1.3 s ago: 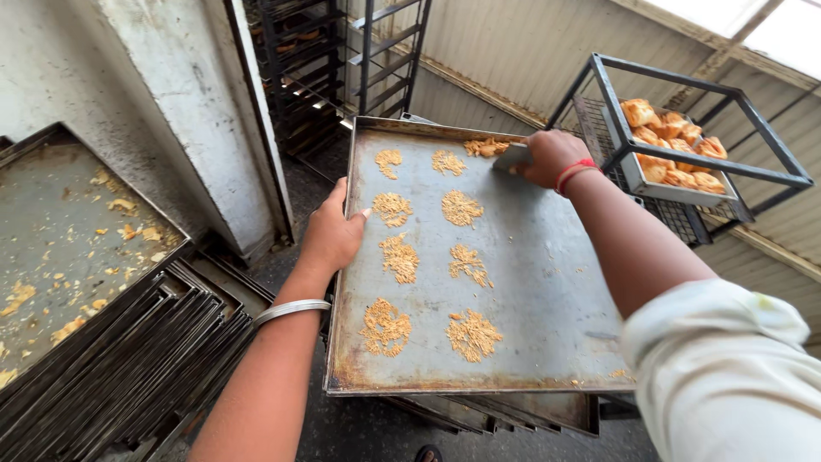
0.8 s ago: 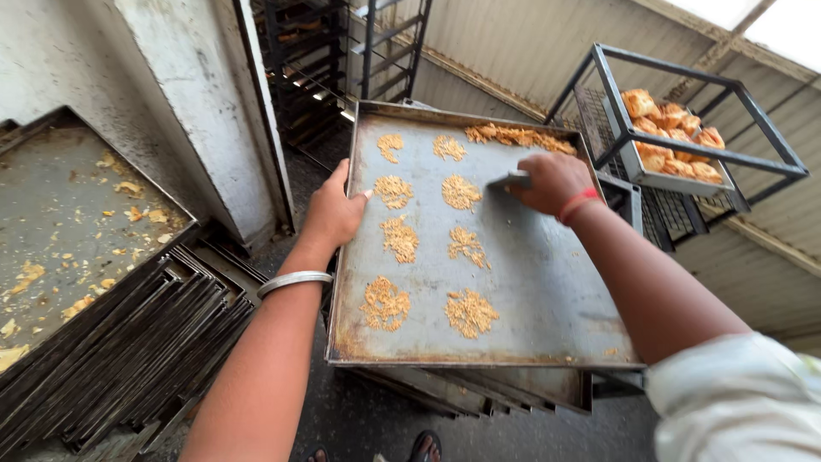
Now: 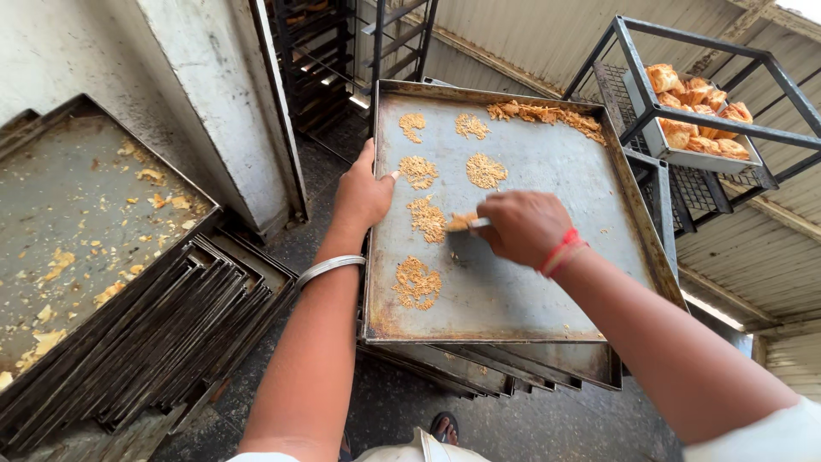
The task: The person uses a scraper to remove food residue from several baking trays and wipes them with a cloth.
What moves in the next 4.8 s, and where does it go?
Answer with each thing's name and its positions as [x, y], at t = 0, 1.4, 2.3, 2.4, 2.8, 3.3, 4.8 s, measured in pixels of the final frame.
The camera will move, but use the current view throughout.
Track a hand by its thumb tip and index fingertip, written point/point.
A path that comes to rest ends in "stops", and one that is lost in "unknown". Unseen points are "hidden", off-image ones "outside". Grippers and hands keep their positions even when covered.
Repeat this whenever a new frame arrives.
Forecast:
metal scraper: [467, 226] [452, 119] [476, 259] [472, 299] [391, 238] [419, 246] [411, 164]
left hand: [393, 175]/[366, 138] [390, 176]/[362, 139] [391, 174]/[368, 140] [392, 166]/[366, 141] [374, 147]/[370, 137] stops
right hand: [477, 231]/[491, 228] [461, 128]/[470, 121] [481, 261]/[494, 251] [476, 304]/[488, 289] [411, 239]/[414, 237] [422, 252]/[440, 247] [412, 176]/[429, 158]

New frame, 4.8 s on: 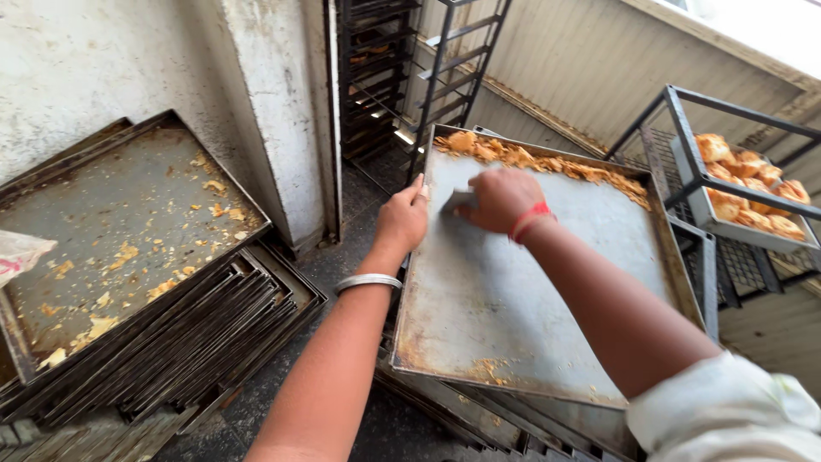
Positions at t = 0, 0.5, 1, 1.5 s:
metal scraper: [458, 203] [473, 265] [452, 144] [641, 326]
left hand: [425, 188]/[421, 175] [426, 187]/[422, 176] [423, 187]/[419, 178] [445, 239]/[444, 191]
right hand: [457, 214]/[476, 199] [476, 272]/[499, 267] [453, 161]/[470, 151] [616, 338]/[665, 346]

